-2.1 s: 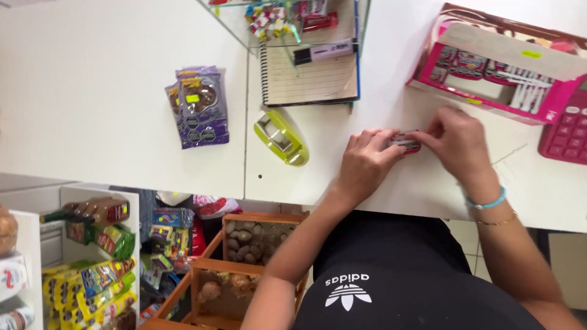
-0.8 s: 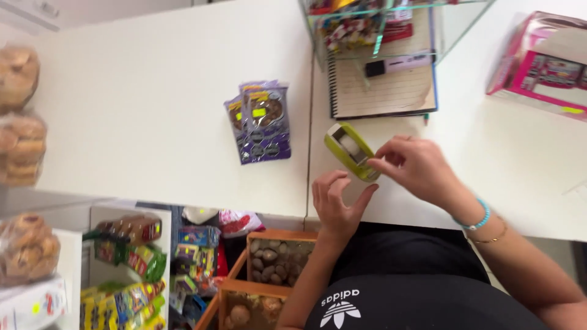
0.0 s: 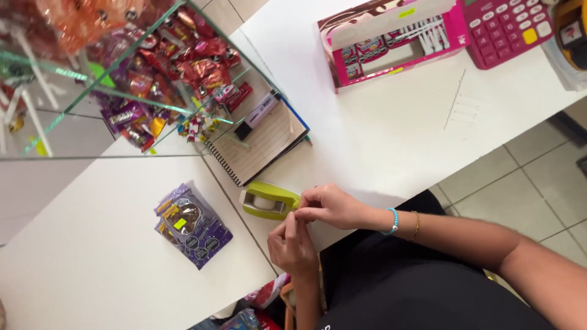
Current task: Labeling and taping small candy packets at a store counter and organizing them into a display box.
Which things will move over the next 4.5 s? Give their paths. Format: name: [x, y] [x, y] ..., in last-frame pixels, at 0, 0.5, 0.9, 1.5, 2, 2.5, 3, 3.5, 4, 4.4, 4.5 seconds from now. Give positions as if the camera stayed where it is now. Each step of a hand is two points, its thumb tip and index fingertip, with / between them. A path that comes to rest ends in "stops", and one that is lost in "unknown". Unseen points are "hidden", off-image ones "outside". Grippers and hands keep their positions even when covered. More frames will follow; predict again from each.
white plastic spoon strip: [460, 104] [460, 104] [460, 104] [460, 104] [460, 104] [468, 142] [349, 152] [343, 149] stops
small pink candy packet: hidden hidden hidden [396, 73] [401, 134] [401, 134] [401, 134] [396, 142] [403, 136] stops
left hand: [300, 215]/[290, 215] [287, 229]/[283, 214] [383, 73]/[382, 65] [404, 75]/[415, 61] [479, 140]/[471, 113] [493, 129]/[471, 145] [352, 148]/[347, 150] [405, 145]/[384, 114] [430, 151]/[423, 140] [423, 147]/[424, 149] [422, 150]/[424, 153]
right hand: [296, 215]/[303, 218] [314, 194]/[310, 210] [449, 150]/[438, 115] [495, 124]/[505, 81] [481, 122]/[473, 94] [492, 132]/[503, 88] [427, 124]/[430, 84] [396, 134]/[392, 110] [461, 149]/[428, 135] [454, 156]/[422, 138] [447, 155]/[421, 138]

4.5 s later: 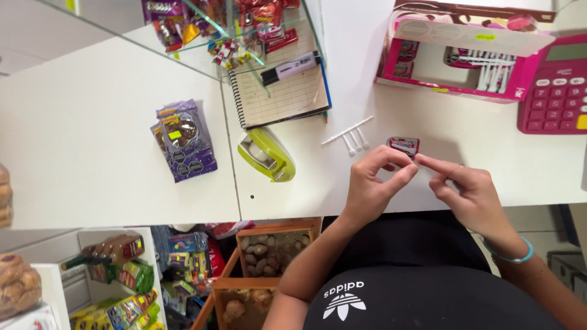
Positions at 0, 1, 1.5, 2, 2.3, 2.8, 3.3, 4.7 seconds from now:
green tape dispenser: [266, 155] [266, 155] [266, 155] [266, 155] [266, 155] [266, 155] [266, 155] [260, 170]
small pink candy packet: [404, 147] [399, 151] [395, 150] [392, 150] [399, 158] [292, 65] [296, 11] hidden
left hand: [413, 167]/[413, 170] [401, 165]/[392, 145] [399, 158]/[393, 151] [393, 159]/[386, 156] [396, 163]/[394, 161] [305, 203]/[305, 204] [258, 218]/[253, 212] [282, 190]/[282, 176]
right hand: [434, 183]/[421, 157] [405, 140]/[407, 141] [399, 141]/[403, 142] [392, 137]/[403, 132] [429, 163]/[405, 154] [312, 72]/[298, 72] [308, 63]/[300, 21] [291, 173]/[294, 176]

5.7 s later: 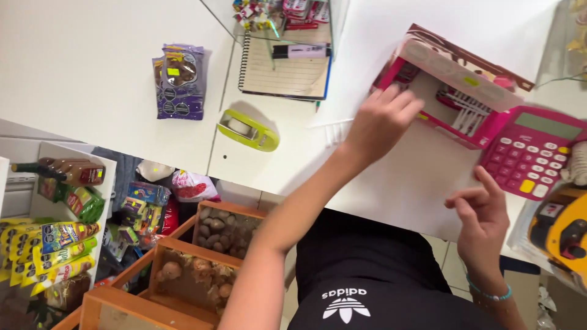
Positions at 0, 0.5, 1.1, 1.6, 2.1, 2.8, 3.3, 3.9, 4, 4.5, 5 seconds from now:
white plastic spoon strip: [331, 127] [331, 127] [331, 127] [335, 168] [340, 210] [365, 216] [336, 141] [341, 145] stops
small pink candy packet: [393, 162] [393, 162] [393, 162] [393, 162] [393, 162] [393, 162] [392, 163] [391, 165] [391, 165] [389, 173] [387, 178]
left hand: [405, 102]/[411, 110] [419, 75]/[427, 51] [324, 142]/[322, 132] [323, 172]/[322, 172] [341, 220]/[344, 226] [365, 227]/[365, 245] [382, 169]/[365, 139] [397, 175]/[381, 146] [397, 170]/[381, 145] [391, 180]/[389, 162] [398, 189]/[398, 186]
right hand: [461, 198]/[478, 168] [501, 208]/[515, 183] [429, 178]/[445, 149] [338, 182]/[336, 149] [353, 211]/[341, 184] [400, 173]/[403, 170] [403, 156]/[399, 139] [406, 163]/[421, 133] [397, 164]/[413, 132] [423, 180]/[409, 166] [417, 200]/[403, 179]

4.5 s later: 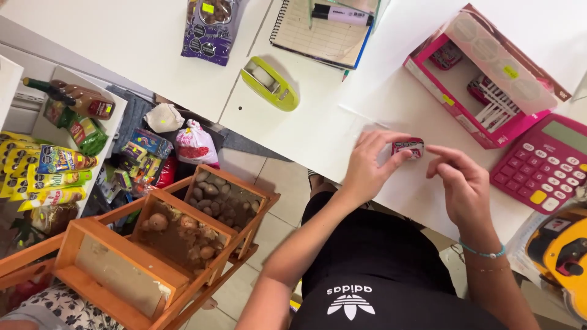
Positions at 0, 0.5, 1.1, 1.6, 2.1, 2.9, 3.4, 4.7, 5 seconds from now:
small pink candy packet: [408, 148] [408, 148] [408, 148] [405, 148] [402, 144] [403, 143] outside hidden hidden
small pink candy packet: [446, 56] [446, 56] [446, 56] [446, 56] [446, 56] [446, 56] [446, 56] [415, 155] [417, 154]
left hand: [410, 154]/[411, 139] [415, 163]/[416, 160] [406, 173]/[414, 171] [404, 166]/[400, 138] [402, 157]/[406, 150] [404, 157]/[406, 151] outside [411, 163]/[409, 170] [359, 115]/[364, 109]
right hand: [440, 165]/[429, 148] [429, 183]/[419, 160] [418, 173]/[422, 174] [416, 144]/[413, 146] [412, 142]/[413, 147] [417, 147]/[418, 134] [431, 174]/[431, 163] [451, 165]/[447, 165] [402, 156]/[399, 151]

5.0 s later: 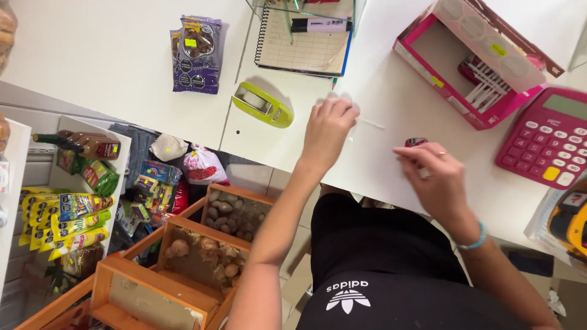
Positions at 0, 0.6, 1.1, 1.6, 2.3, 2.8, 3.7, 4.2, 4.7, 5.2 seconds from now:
white plastic spoon strip: [365, 123] [356, 154] [349, 177] [391, 160] [387, 126] [383, 132] stops
left hand: [352, 120]/[356, 113] [351, 151]/[339, 149] [348, 200]/[353, 201] [385, 179]/[387, 196] [424, 176]/[415, 135] [418, 179]/[394, 129] [282, 122]/[265, 115] [271, 131]/[279, 114] [370, 171]/[349, 141] [419, 183]/[405, 161]
right hand: [401, 155]/[397, 151] [361, 145]/[361, 150] [350, 186]/[354, 185] [395, 166]/[396, 169] [422, 144]/[425, 144] [426, 130]/[430, 135] [280, 110]/[285, 109] [291, 129]/[293, 129] [375, 165]/[375, 166] [448, 180]/[457, 153]

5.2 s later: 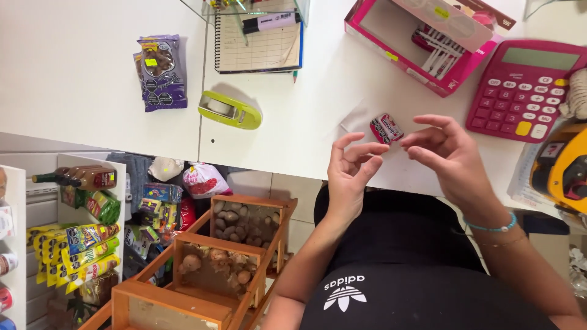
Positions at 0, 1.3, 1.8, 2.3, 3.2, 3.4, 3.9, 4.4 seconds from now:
white plastic spoon strip: [359, 111] [359, 111] [359, 111] [359, 111] [359, 111] [359, 111] [364, 114] [370, 118]
small pink candy packet: [386, 128] [386, 128] [383, 129] [373, 142] outside hidden hidden hidden
left hand: [378, 158]/[363, 138] [386, 140]/[382, 130] [388, 143]/[380, 134] [350, 137]/[358, 135] outside [284, 21]/outside [337, 135]/[328, 136] [369, 138]/[364, 147]
right hand: [410, 150]/[416, 122] [389, 123]/[398, 100] [386, 119]/[403, 100] [377, 133]/[376, 107] [399, 130]/[399, 116] [378, 131]/[379, 110] [346, 129]/[332, 99] [368, 133]/[374, 85]

